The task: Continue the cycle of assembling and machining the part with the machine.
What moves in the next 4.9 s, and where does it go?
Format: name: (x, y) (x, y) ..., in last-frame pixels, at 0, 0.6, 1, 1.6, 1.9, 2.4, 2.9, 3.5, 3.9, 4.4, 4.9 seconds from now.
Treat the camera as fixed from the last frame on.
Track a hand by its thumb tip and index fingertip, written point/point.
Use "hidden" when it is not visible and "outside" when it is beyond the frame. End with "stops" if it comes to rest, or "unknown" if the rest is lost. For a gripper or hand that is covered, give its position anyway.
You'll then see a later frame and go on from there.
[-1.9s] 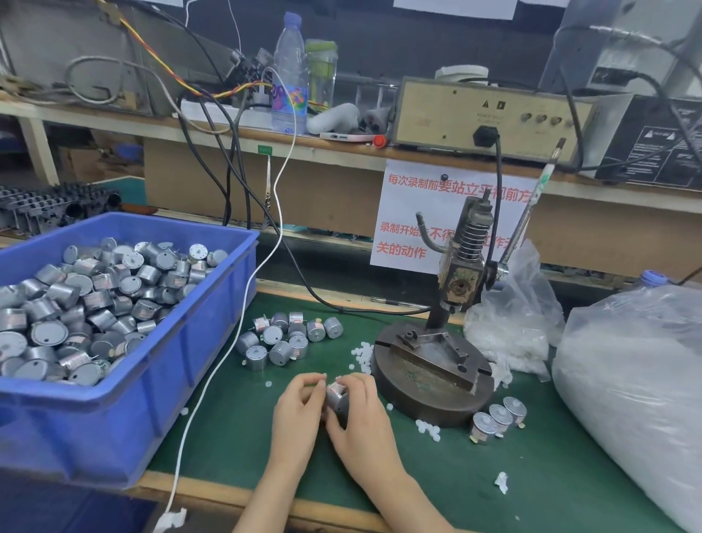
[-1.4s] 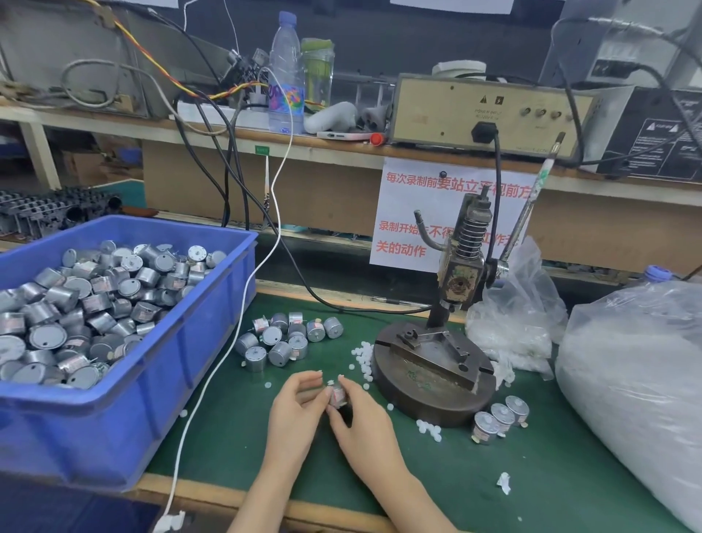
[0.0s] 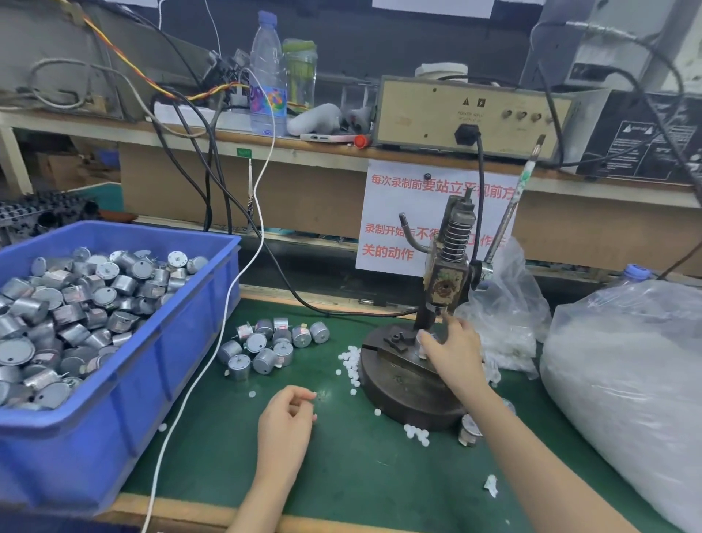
small silver cylindrical motor: (423, 348) (428, 347) (428, 347) (426, 345) (427, 351) (468, 424) (457, 436) (454, 435) (463, 433) stops
metal press lever: (514, 200) (522, 197) (543, 244) (517, 197) stops
left hand: (302, 405)/(316, 400) (309, 410)/(322, 408) (309, 408)/(323, 406) (308, 409)/(323, 406) (305, 408)/(321, 406) (308, 410)/(323, 410) (336, 414)/(336, 413) (372, 434)/(383, 401) (374, 429)/(384, 396) (379, 442)/(386, 411) (358, 430)/(353, 408)
right hand: (423, 327)/(439, 312) (497, 233)/(497, 210) (501, 253)/(504, 254) (419, 337)/(429, 325) (418, 349)/(429, 335) (453, 425)/(457, 408) (445, 444)/(453, 426) (439, 448)/(464, 435) (447, 437)/(470, 408) (450, 448)/(461, 416) (448, 444)/(448, 410)

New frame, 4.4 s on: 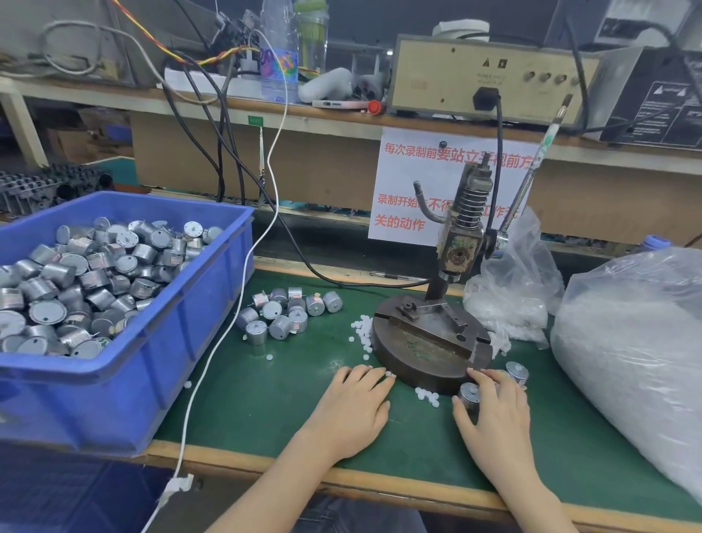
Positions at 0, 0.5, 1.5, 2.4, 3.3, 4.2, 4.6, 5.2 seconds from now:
small silver cylindrical motor: (280, 327) (280, 327) (280, 327) (274, 327) (329, 340) (329, 372) (327, 373) (343, 361)
left hand: (390, 401)/(397, 375) (370, 391)/(365, 372) (329, 371)/(329, 374) (322, 380)/(323, 381) (322, 366)/(325, 369) (295, 360)/(303, 366) (292, 352)/(296, 360) (291, 351)/(295, 357)
right hand: (458, 410)/(470, 380) (457, 405)/(458, 374) (404, 397)/(400, 368) (276, 325)/(287, 314) (313, 339)/(329, 323) (324, 370)/(326, 341) (316, 377)/(320, 340) (326, 366)/(316, 340)

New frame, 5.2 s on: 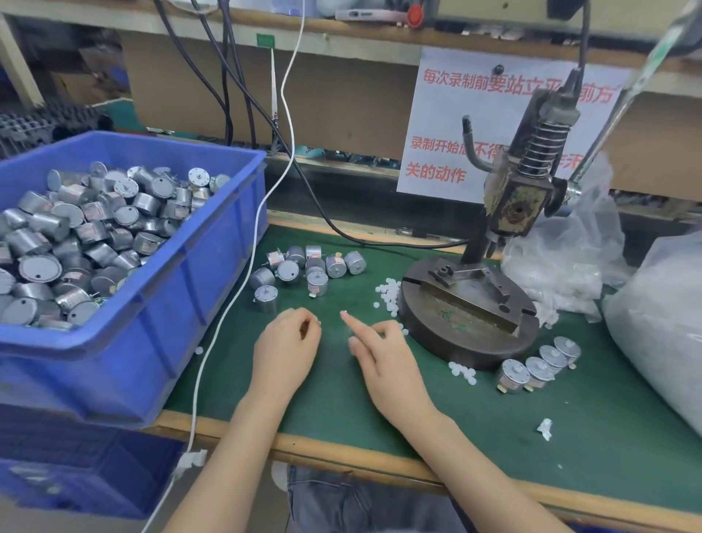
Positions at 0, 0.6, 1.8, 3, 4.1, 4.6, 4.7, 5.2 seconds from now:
small silver cylindrical motor: (371, 334) (391, 321) (485, 279) (488, 281) (483, 281) (500, 360) (500, 371) (512, 376)
metal press lever: (634, 90) (634, 90) (634, 90) (677, 137) (636, 88) stops
left hand: (310, 317)/(315, 324) (312, 318)/(314, 327) (314, 323)/(316, 336) stops
right hand: (350, 336)/(339, 307) (376, 319)/(388, 312) (468, 275)/(486, 270) (598, 167)/(624, 154) (466, 277)/(475, 264) (472, 355)/(478, 340) (475, 366)/(482, 349) (492, 391)/(502, 374)

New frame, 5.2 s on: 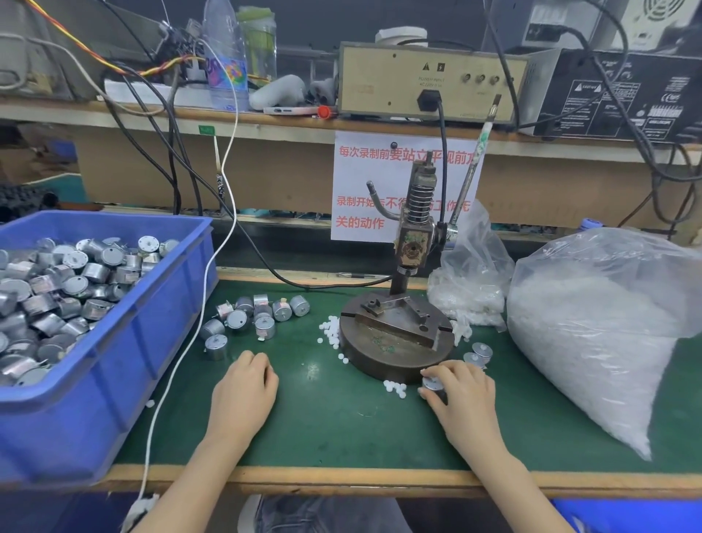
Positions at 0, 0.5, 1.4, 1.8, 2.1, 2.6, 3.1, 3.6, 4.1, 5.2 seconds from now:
small silver cylindrical motor: (433, 384) (485, 381) stops
small silver cylindrical motor: (264, 326) (264, 326) (264, 326) (264, 326) (266, 326) (294, 327) (316, 349) (297, 366) (295, 366) hidden
left hand: (267, 365)/(263, 376) (274, 359)/(272, 365) (307, 346)/(307, 344) (284, 369)/(280, 370) (283, 368)/(278, 370) (294, 376)/(286, 381) (293, 371)/(288, 377) (278, 362)/(279, 374) (278, 362)/(278, 374) (258, 359)/(269, 364)
right hand: (422, 401)/(427, 384) (395, 371)/(395, 348) (342, 373)/(330, 360) (269, 327)/(280, 314) (254, 331)/(280, 311) (283, 337)/(296, 324) (302, 351)/(307, 342) (288, 359)/(288, 347) (287, 360)/(286, 335) (273, 368)/(274, 337)

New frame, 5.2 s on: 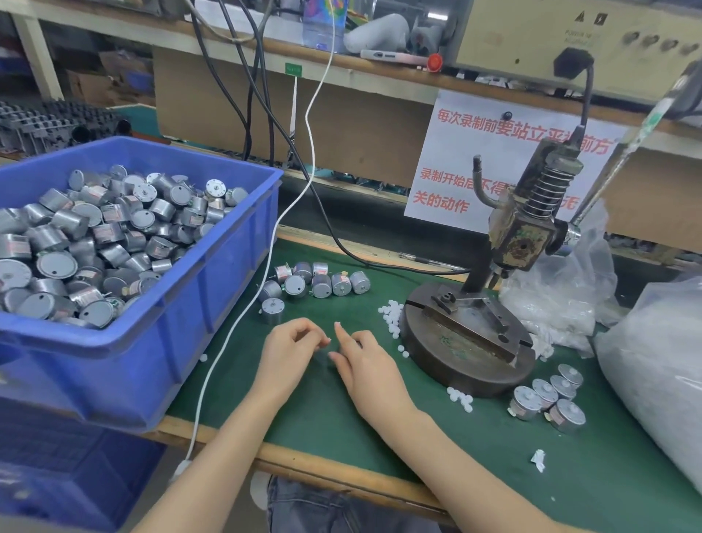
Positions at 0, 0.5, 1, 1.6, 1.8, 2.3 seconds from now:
small silver cylindrical motor: hidden (366, 337) (388, 329) (474, 312) (471, 312) (476, 309)
left hand: (316, 335)/(328, 344) (354, 358)/(353, 344) (339, 350)/(343, 345) (333, 349)/(343, 342) (333, 348)/(343, 342) (327, 351)/(338, 349)
right hand: (330, 348)/(333, 313) (351, 347)/(359, 321) (368, 329)/(383, 320) (462, 311)/(476, 301) (463, 313)/(478, 303) (494, 307)/(520, 283)

